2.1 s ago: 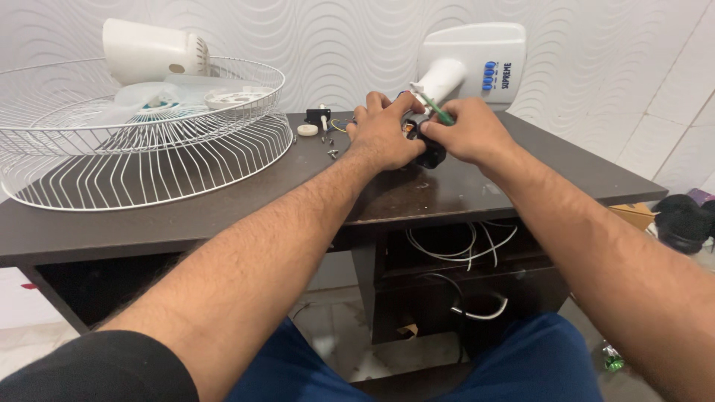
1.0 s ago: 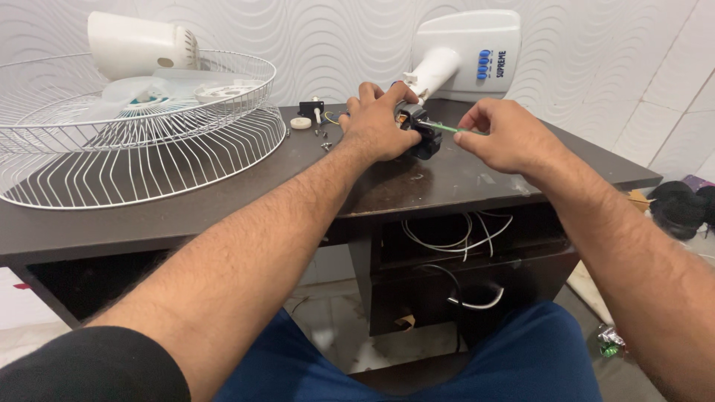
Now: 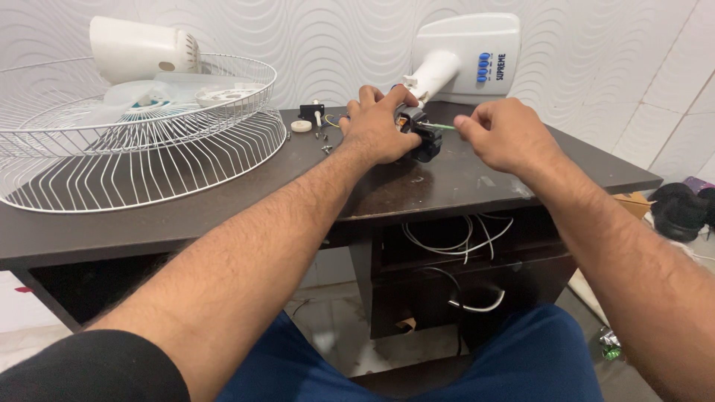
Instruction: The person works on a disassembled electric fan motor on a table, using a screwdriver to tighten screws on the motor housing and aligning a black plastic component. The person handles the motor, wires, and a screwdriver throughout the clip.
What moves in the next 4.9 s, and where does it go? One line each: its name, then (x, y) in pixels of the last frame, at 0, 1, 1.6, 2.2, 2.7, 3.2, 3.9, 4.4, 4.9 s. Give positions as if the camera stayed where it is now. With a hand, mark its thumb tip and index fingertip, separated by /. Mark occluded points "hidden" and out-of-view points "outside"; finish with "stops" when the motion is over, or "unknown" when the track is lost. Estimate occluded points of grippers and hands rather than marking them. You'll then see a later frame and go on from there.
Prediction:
green-handled screwdriver: (448, 126) (445, 127) (447, 129) (451, 125) (451, 130) (449, 131) (458, 121) (468, 110) (456, 120)
fan motor with black plastic housing: (414, 133) (414, 134) (414, 132) (416, 133) (415, 133) (417, 134) (419, 131) (428, 125) (424, 127)
left hand: (413, 149)/(413, 105) (416, 145)/(412, 106) (411, 145)/(411, 105) (417, 147)/(414, 106) (427, 135)/(413, 105) (417, 150)/(416, 104) (424, 150)/(417, 102) (428, 148)/(426, 94) (428, 143)/(423, 95)
right hand: (459, 121)/(471, 139) (453, 121)/(465, 142) (454, 131)/(463, 143) (458, 117)/(467, 145) (461, 136)/(472, 141) (460, 137)/(466, 142) (433, 144)/(450, 137) (436, 136)/(459, 125) (430, 136)/(453, 129)

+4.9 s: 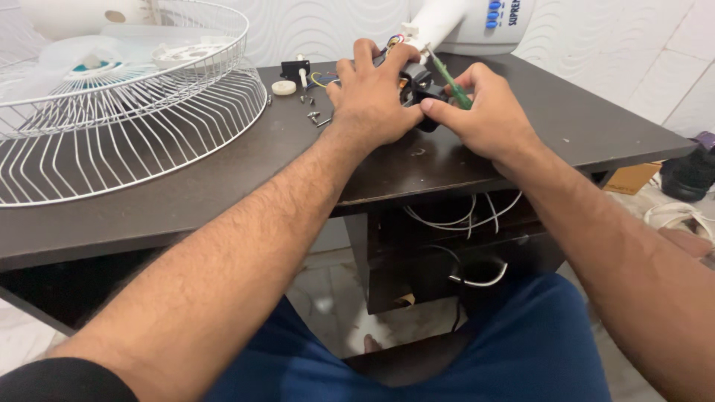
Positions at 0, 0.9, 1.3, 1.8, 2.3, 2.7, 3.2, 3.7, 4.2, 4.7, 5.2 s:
green-handled screwdriver: (454, 86) (416, 66) (424, 60) (422, 65) (420, 54) (438, 68) (416, 63) (431, 59) (446, 79) (446, 70) (436, 69)
fan motor with black plastic housing: (417, 95) (401, 95) (405, 100) (401, 97) (403, 100) (402, 99) (399, 99) (402, 102) (401, 101) (402, 99) (387, 94)
left hand: (422, 114)/(414, 57) (403, 119)/(399, 55) (411, 122)/(403, 64) (413, 118)/(405, 63) (408, 120)/(402, 63) (407, 123)/(397, 61) (408, 123)/(398, 65) (406, 124)/(398, 62) (399, 121)/(399, 66) (401, 119)/(393, 60) (392, 116)/(386, 63)
right hand: (423, 106)/(450, 97) (411, 90)/(422, 85) (413, 88)/(420, 95) (413, 93)/(425, 87) (418, 85)/(430, 97) (409, 95)/(421, 90) (415, 103)/(424, 92) (427, 73)/(430, 82) (432, 91)/(437, 103) (432, 80)/(445, 91) (424, 82)/(422, 83)

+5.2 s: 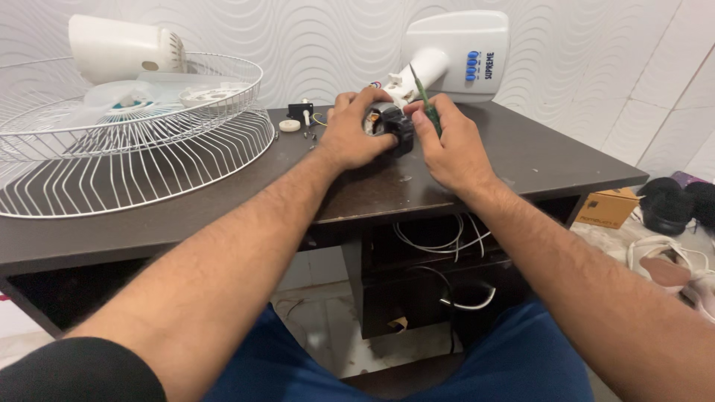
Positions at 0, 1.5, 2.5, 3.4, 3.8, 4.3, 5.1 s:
green-handled screwdriver: (428, 106) (422, 110) (386, 105) (375, 111) (401, 98) (374, 94) (429, 144)
fan motor with black plastic housing: (387, 126) (353, 129) (339, 123) (340, 121) (341, 121) (349, 126) (347, 125)
white fan base with neck: (454, 58) (464, 63) (480, 72) stops
left hand: (391, 145)/(386, 100) (354, 128)/(363, 103) (339, 110)/(345, 89) (340, 108)/(345, 87) (340, 111)/(347, 87) (346, 124)/(357, 94) (344, 125)/(353, 92)
right hand: (418, 117)/(416, 117) (412, 119)/(411, 133) (376, 116)/(366, 113) (365, 121)/(367, 127) (383, 103)/(385, 110) (366, 109)/(366, 109) (448, 158)/(450, 147)

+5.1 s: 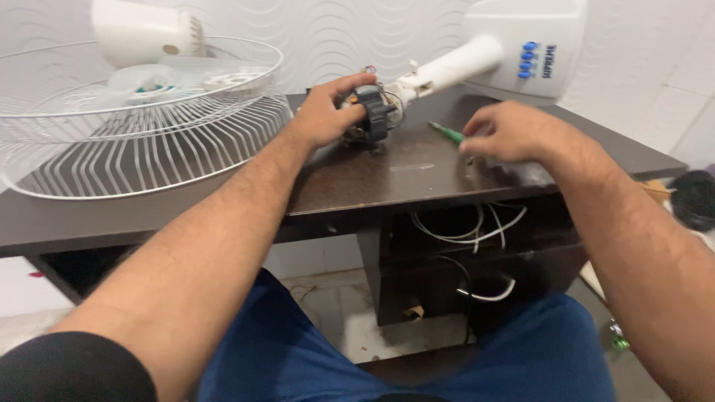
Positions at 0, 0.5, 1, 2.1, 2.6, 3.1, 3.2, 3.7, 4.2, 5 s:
green-handled screwdriver: (449, 134) (445, 142) (445, 142) (445, 142) (445, 142) (445, 142) (445, 142) (444, 63) (424, 93) (410, 75)
small metal screw: hidden hidden (463, 160) (369, 83) (367, 85) hidden hidden hidden hidden hidden
left hand: (362, 114)/(372, 79) (362, 115)/(373, 82) (359, 99)/(366, 75) (357, 98)/(364, 76) (359, 101)/(365, 78) (361, 102)/(368, 78) (362, 102)/(369, 78) (361, 106)/(370, 79) (368, 107)/(376, 81) (370, 107)/(377, 80)
right hand: (469, 149)/(471, 138) (485, 153)/(473, 146) (476, 162)/(470, 156) (376, 85)/(376, 84) (369, 90)/(375, 93) (422, 75)/(435, 91) (433, 125)/(469, 124) (463, 81)/(462, 67) (435, 99)/(432, 87) (408, 71)/(428, 59)

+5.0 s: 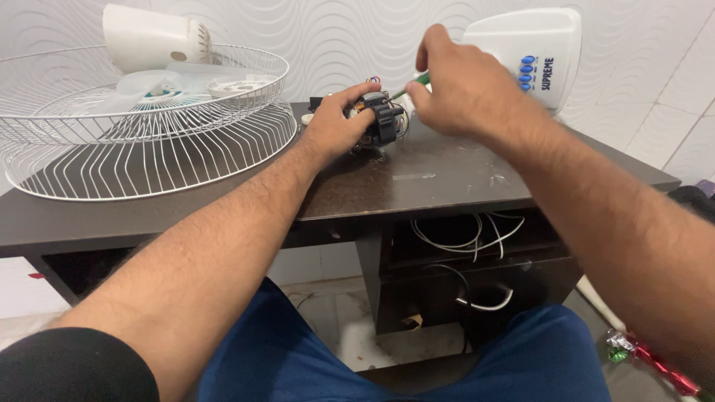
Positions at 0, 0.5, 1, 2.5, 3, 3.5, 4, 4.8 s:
green-handled screwdriver: (414, 84) (412, 86) (426, 93) (426, 100) (428, 108) (444, 129) (450, 126) (443, 132)
fan motor with black plastic housing: (378, 119) (377, 119) (378, 122) (381, 120) (382, 120) (391, 134) (396, 136) (399, 138)
left hand: (373, 114)/(380, 88) (372, 113)/(378, 89) (374, 116)/(379, 88) (377, 114)/(380, 89) (381, 119)/(386, 91) (389, 134)/(396, 96) (395, 138)/(401, 101) (397, 140)/(408, 104)
right hand: (412, 80)/(431, 69) (409, 85)/(434, 78) (426, 99)/(434, 94) (426, 106)/(443, 105) (426, 114)/(445, 111) (444, 133)/(446, 125) (445, 131)/(445, 121) (447, 138)/(448, 130)

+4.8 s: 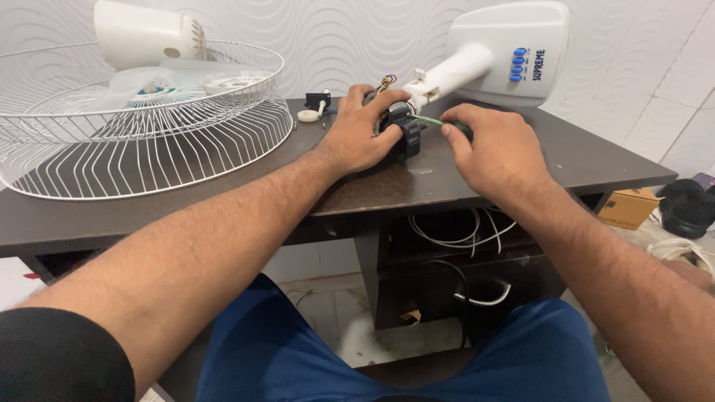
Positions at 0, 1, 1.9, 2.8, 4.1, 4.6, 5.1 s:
green-handled screwdriver: (442, 123) (430, 122) stops
right hand: (446, 129)/(447, 122) (439, 116)/(437, 133) (429, 126)/(432, 127) (429, 117)/(433, 128) (431, 121)/(432, 134) (436, 126)/(446, 122) (428, 131)/(436, 133)

